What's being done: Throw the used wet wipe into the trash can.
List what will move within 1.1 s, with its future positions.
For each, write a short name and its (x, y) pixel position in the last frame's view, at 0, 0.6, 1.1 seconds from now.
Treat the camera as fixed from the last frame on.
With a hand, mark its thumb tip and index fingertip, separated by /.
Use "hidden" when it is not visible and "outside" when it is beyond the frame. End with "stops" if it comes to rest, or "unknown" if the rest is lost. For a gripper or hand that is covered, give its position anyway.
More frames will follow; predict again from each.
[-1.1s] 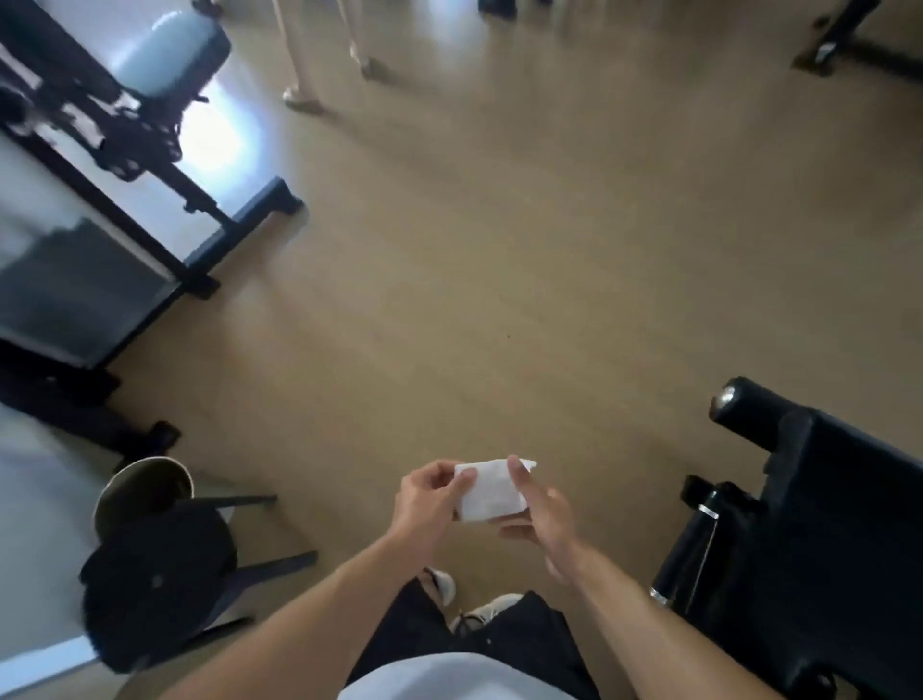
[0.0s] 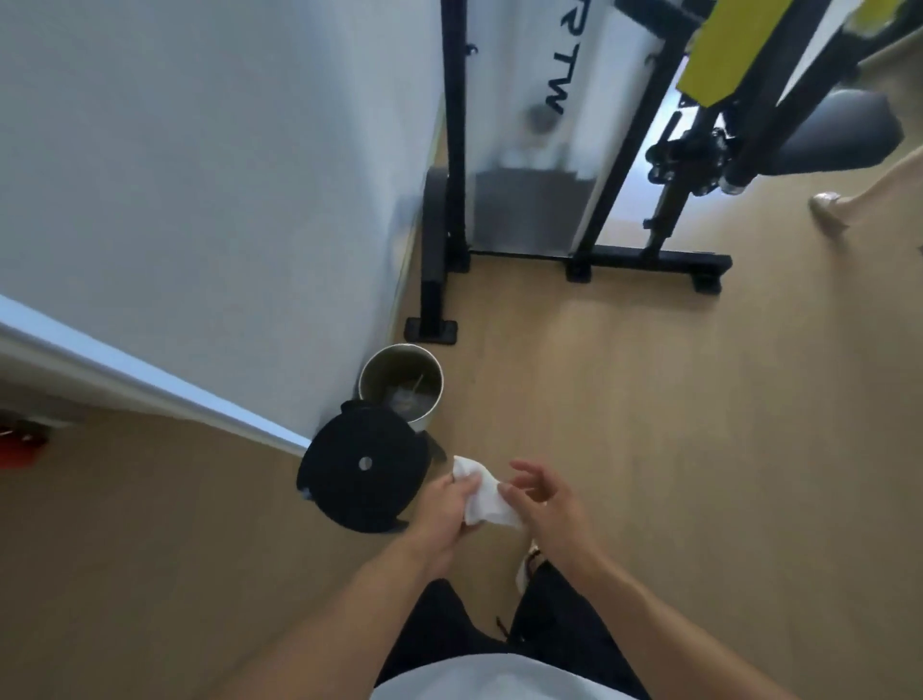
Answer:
white wet wipe: (485, 494) (468, 425) (426, 407)
left hand: (478, 479)/(490, 481) (444, 428)/(468, 438) (392, 394)/(396, 392)
right hand: (500, 487)/(508, 465) (465, 416)/(472, 418) (430, 399)/(434, 397)

